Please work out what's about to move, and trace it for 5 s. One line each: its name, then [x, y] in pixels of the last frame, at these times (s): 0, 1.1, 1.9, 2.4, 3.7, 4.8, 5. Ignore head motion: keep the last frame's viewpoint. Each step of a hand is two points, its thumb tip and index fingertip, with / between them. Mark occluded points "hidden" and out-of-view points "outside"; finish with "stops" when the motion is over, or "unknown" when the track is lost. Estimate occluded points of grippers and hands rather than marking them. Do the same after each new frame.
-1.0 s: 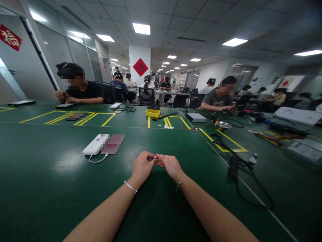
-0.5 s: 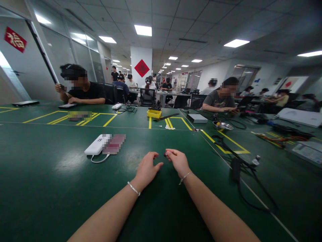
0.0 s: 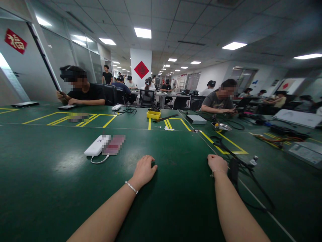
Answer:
small metal switch component: hidden [210, 160] hidden hidden hidden [158, 163] [159, 163]
small orange cap: hidden [211, 158] hidden hidden hidden [164, 158] [164, 159]
right hand: [211, 157]/[208, 158] [163, 165]/[162, 156] [207, 158]/[206, 155] [209, 154]/[209, 154] [207, 158]/[207, 154] [164, 161]/[165, 158] [164, 160]/[165, 157]

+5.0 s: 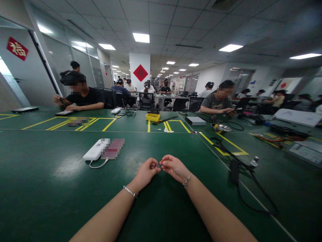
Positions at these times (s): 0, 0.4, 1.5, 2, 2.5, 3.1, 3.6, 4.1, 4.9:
left hand: [160, 170]/[159, 166] [158, 167]/[159, 162] [160, 169]/[161, 166] [156, 168]/[161, 163] [156, 165]/[159, 161] [156, 161]/[158, 160] [156, 168]/[156, 164] [158, 167]/[156, 164] [155, 165]/[156, 158]
right hand: [163, 164]/[164, 160] [164, 159]/[163, 163] [163, 162]/[163, 161] [165, 161]/[163, 159] [166, 157]/[163, 161] [165, 157]/[163, 163] [163, 161]/[161, 162] [164, 157]/[163, 165] [163, 163]/[160, 161]

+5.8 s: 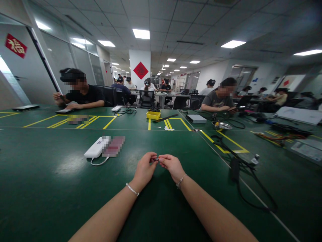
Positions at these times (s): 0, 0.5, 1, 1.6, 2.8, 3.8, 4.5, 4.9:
small metal switch component: [156, 159] [154, 157] [153, 158] [159, 156] [206, 158] hidden [171, 156] [156, 162]
small orange cap: [159, 157] [157, 156] [156, 157] [161, 156] [205, 158] stops
right hand: [159, 159]/[159, 158] [159, 156]/[156, 156] [160, 157]/[156, 157] [163, 155]/[161, 153] [170, 158]/[166, 154] [205, 158]/[202, 156] [171, 158]/[170, 155] [162, 164]/[159, 155]

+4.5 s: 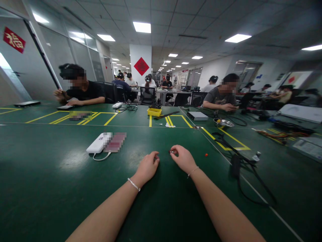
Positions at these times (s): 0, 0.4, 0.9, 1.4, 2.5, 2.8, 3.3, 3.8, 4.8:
small metal switch component: [172, 152] [158, 158] [155, 151] stops
small orange cap: [206, 155] [206, 155] [189, 151] [175, 148] [163, 152] stops
left hand: [158, 160]/[160, 154] [159, 156]/[159, 151] [155, 153]/[155, 150] [155, 154]/[154, 150] [156, 154]/[158, 153] [158, 158]/[155, 155] [158, 159]/[157, 152] [155, 155]/[156, 155] [159, 157]/[157, 153]
right hand: [172, 154]/[171, 151] [163, 159]/[161, 151] [204, 154]/[204, 152] [175, 150]/[174, 148] [165, 152]/[163, 150] [165, 154]/[164, 150] [169, 147]/[165, 155] [168, 148]/[165, 155] [163, 156]/[165, 151]

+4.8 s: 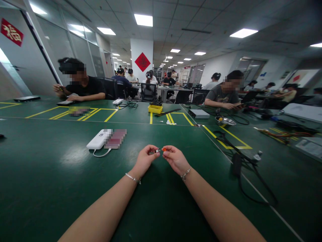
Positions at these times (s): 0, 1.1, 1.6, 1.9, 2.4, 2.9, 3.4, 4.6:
small metal switch component: [157, 151] [155, 150] [155, 150] [156, 151] [182, 145] [198, 150] [214, 155] hidden
small orange cap: [165, 149] [157, 148] [158, 149] [159, 150] [183, 144] [197, 149] [212, 154] [212, 154]
left hand: [160, 154]/[158, 150] [157, 152]/[156, 149] [157, 153]/[157, 150] [157, 153]/[157, 151] [157, 156]/[155, 148] [154, 159]/[155, 154] [157, 160]/[156, 153] [159, 162]/[159, 155]
right hand: [164, 153]/[165, 149] [161, 153]/[158, 146] [162, 153]/[158, 147] [162, 153]/[159, 148] [184, 144]/[182, 143] [217, 154]/[218, 155] [186, 146]/[185, 141] [212, 151]/[210, 150]

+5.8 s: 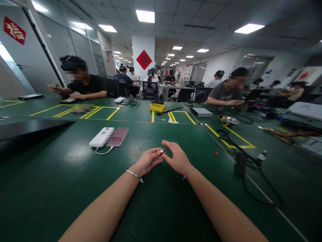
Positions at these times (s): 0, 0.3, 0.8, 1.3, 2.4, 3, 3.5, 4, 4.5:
small orange cap: [216, 153] [204, 152] [185, 150] [167, 148] stops
right hand: [166, 154]/[164, 141] [206, 148]/[210, 142] [207, 151]/[205, 151] [170, 151]/[168, 146] [169, 153]/[169, 149] [168, 148]/[164, 148] [170, 147]/[169, 148] [170, 145]/[165, 151] [170, 145]/[166, 151]

